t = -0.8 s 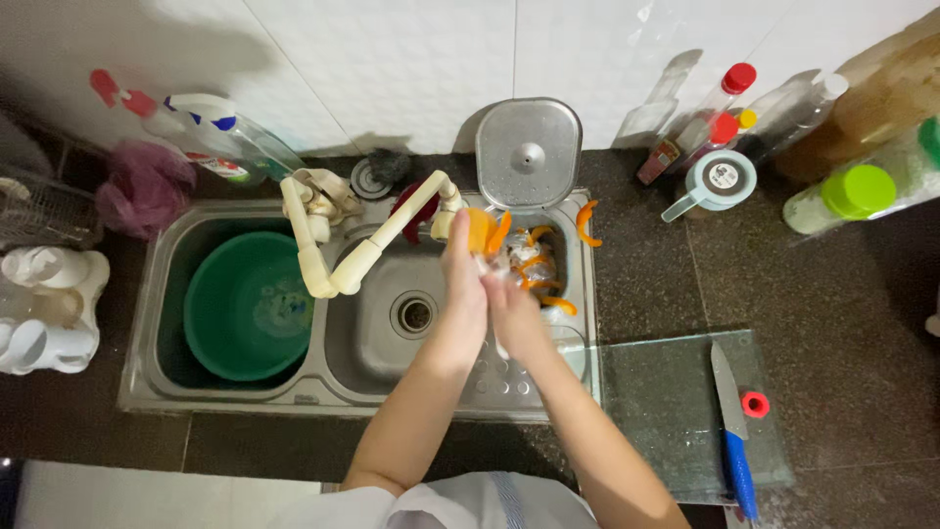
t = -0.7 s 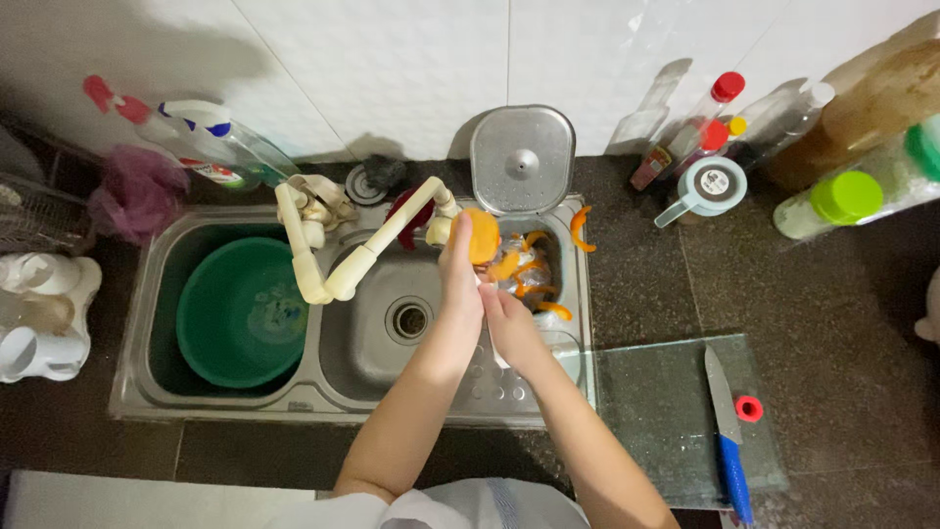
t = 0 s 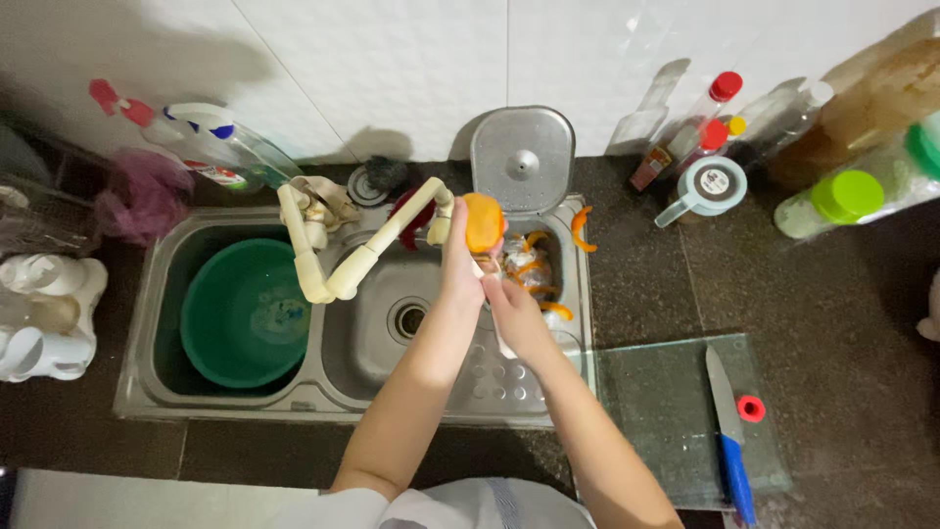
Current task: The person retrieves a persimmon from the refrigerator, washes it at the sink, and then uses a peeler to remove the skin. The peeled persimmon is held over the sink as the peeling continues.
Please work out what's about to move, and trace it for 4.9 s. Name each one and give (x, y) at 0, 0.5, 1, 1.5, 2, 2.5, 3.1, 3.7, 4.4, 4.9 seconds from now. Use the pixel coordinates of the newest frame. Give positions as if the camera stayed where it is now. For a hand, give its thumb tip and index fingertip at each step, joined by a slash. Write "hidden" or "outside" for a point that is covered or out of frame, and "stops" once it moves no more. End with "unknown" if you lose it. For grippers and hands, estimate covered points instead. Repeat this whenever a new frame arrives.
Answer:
orange persimmon: (482, 222) (481, 235) (464, 224) (487, 223) (477, 229) (484, 238) (472, 216) (472, 231) (467, 244) (469, 258)
white vegetable peeler: (495, 284) (535, 247) (484, 278) (533, 248) (495, 296) (523, 256) (501, 282) (508, 250) (528, 248) (553, 257)
left hand: (456, 202)/(479, 205) (469, 222)/(487, 214) (465, 213)/(470, 208) (482, 208)/(484, 193) (468, 206)/(467, 199) (482, 226)/(491, 215) (454, 202)/(473, 193) (471, 213)/(470, 203) (438, 229)/(478, 216) (436, 250)/(482, 225)
right hand: (491, 279)/(489, 292) (537, 240)/(529, 268) (489, 273)/(486, 286) (532, 242)/(524, 260) (496, 279)/(489, 295) (525, 241)/(510, 267) (504, 276)/(498, 297) (505, 252)/(503, 266) (537, 241)/(527, 272) (538, 255)/(536, 265)

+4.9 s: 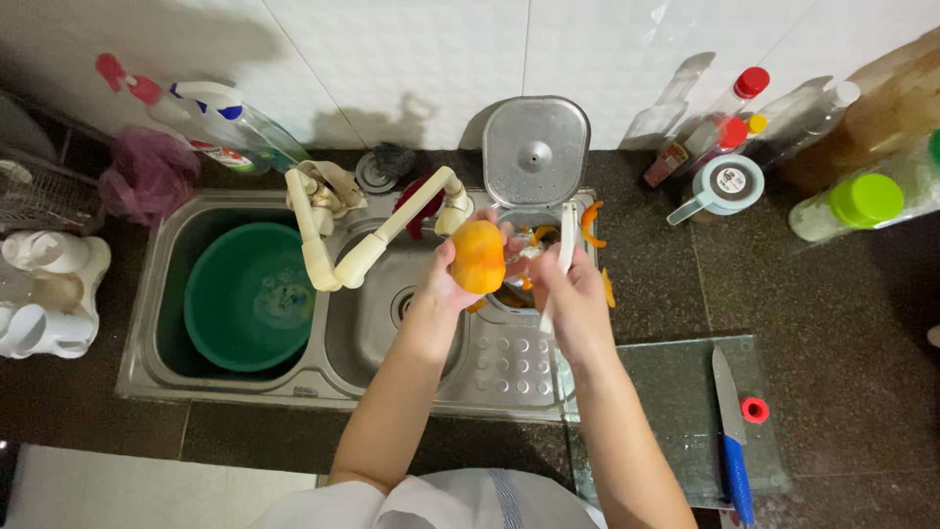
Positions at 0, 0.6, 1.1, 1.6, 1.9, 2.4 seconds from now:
orange persimmon: (477, 256) (491, 257) (503, 250) (484, 236) (476, 224) (475, 217)
white vegetable peeler: (562, 256) (551, 255) (547, 253) (493, 285) (520, 252) (544, 264)
left hand: (444, 247)/(491, 222) (447, 236)/(517, 234) (484, 235)/(511, 228) (462, 215)/(475, 212) (454, 204)/(462, 199) (445, 192)/(475, 194)
right hand: (547, 254)/(545, 264) (516, 273)/(532, 252) (553, 261)/(541, 280) (498, 287)/(499, 303) (521, 258)/(519, 284) (551, 250)/(534, 282)

